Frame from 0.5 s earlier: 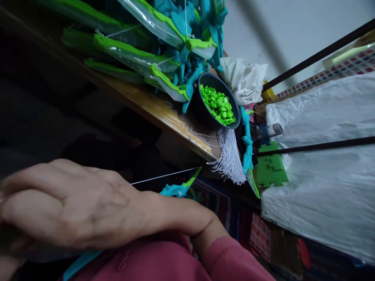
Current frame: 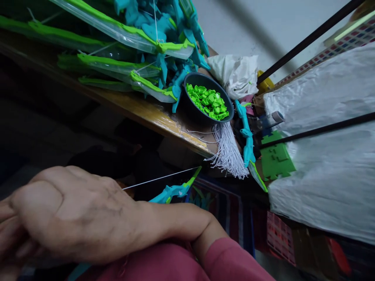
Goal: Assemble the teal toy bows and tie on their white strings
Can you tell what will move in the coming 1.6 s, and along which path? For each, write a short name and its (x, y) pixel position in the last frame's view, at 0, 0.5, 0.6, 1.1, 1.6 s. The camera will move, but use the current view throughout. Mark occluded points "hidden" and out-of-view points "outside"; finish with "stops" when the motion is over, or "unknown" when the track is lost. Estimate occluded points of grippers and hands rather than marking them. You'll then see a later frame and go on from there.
teal and green toy bow: hidden (154, 200) (149, 201) (130, 203) (129, 200)
white bow string: hidden (149, 181) (142, 183) (127, 179) (126, 176)

